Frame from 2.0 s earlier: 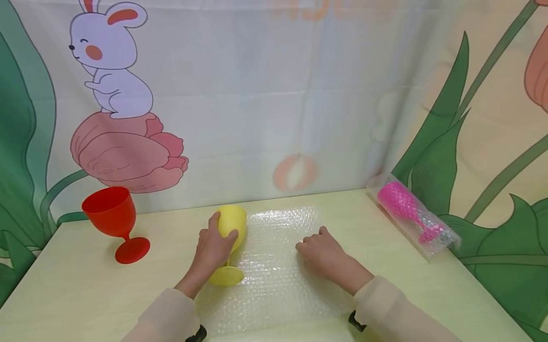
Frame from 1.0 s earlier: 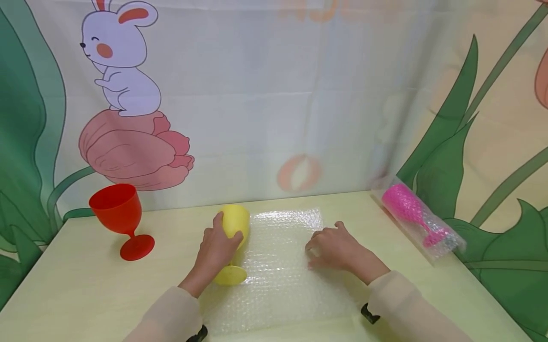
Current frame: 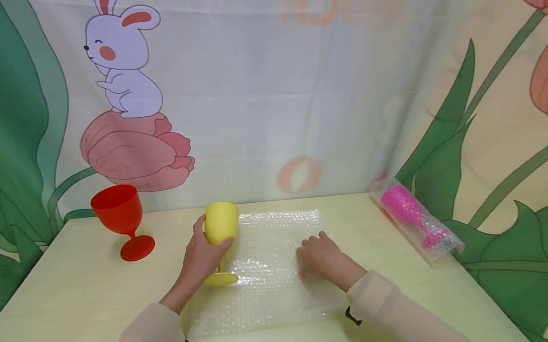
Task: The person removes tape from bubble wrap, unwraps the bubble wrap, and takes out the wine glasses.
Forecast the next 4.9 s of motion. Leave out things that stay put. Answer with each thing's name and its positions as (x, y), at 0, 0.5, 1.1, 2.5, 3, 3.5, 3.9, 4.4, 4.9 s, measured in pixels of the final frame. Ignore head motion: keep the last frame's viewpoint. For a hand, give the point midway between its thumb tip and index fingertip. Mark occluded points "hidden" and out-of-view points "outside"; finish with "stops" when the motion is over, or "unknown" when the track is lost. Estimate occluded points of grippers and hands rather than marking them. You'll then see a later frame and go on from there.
yellow plastic wine glass: (222, 237) (218, 236) (218, 237) (210, 254) (209, 261) (205, 270) (204, 273) (195, 267) (181, 266)
left hand: (216, 220) (212, 220) (214, 223) (208, 240) (208, 250) (205, 259) (204, 261) (195, 256) (185, 254)

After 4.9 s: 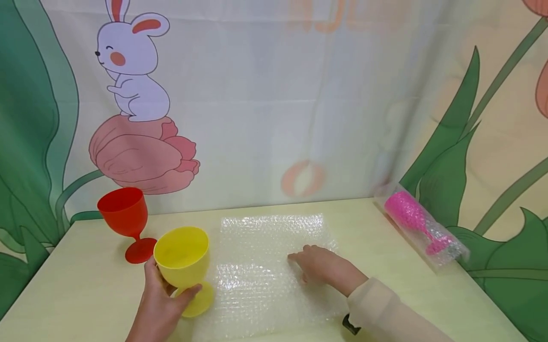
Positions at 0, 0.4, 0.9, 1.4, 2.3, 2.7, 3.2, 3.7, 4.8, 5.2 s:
yellow plastic wine glass: (185, 269) (174, 266) (157, 260) (152, 255) (169, 231) (170, 227) (177, 218) (175, 215) stops
left hand: (189, 257) (179, 254) (164, 250) (158, 246) (173, 224) (175, 220) (181, 211) (181, 210) (178, 210) (179, 214)

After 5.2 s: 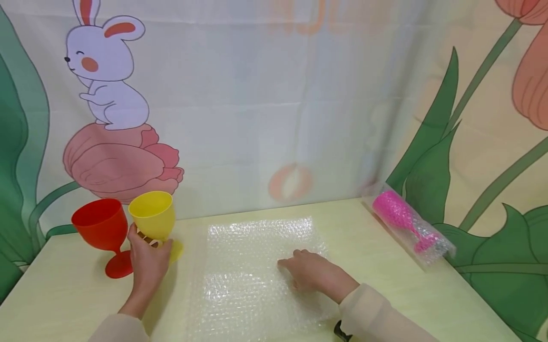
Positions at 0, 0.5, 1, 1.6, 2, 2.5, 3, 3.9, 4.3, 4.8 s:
left hand: (163, 224) (169, 244) (188, 249) (227, 260) (235, 272) (241, 278) stops
right hand: (281, 263) (280, 263) (280, 263) (280, 263) (281, 261) (282, 264) (286, 262) (302, 240) (314, 238) (325, 239)

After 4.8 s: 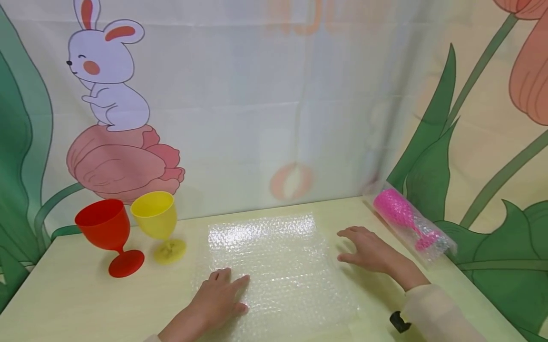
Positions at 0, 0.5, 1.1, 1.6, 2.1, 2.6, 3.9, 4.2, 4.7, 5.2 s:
right hand: (325, 238) (338, 237) (352, 235) (367, 226) (381, 219) (381, 209) (377, 203) (377, 203) (376, 208) (376, 207)

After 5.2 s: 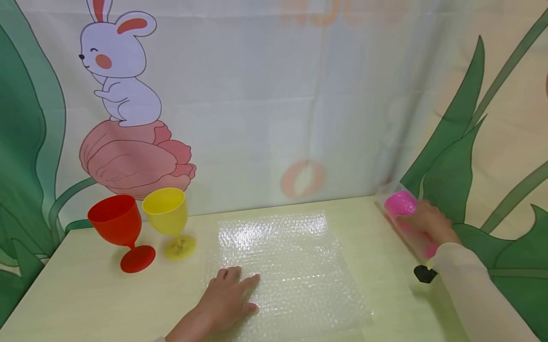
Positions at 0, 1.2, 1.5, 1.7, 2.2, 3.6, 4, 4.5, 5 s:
pink wine glass in bubble wrap: (414, 223) (400, 228) (397, 227) (395, 228) (393, 228) (376, 226) (369, 224) (359, 225) (340, 232)
right hand: (390, 207) (376, 210) (374, 208) (373, 208) (370, 208) (350, 204) (345, 204) (339, 205) (322, 209)

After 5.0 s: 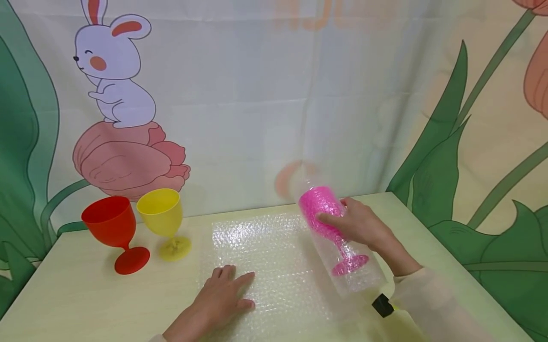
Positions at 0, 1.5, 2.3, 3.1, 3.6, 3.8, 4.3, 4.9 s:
pink wine glass in bubble wrap: (333, 231) (298, 254) (295, 261) (289, 263) (285, 263) (283, 264) stops
left hand: (250, 276) (250, 275) (250, 275) (251, 275) (252, 274) (253, 271) (254, 266) (265, 263)
right hand: (316, 209) (288, 230) (286, 234) (282, 233) (275, 235) (272, 238) (270, 240) (268, 241)

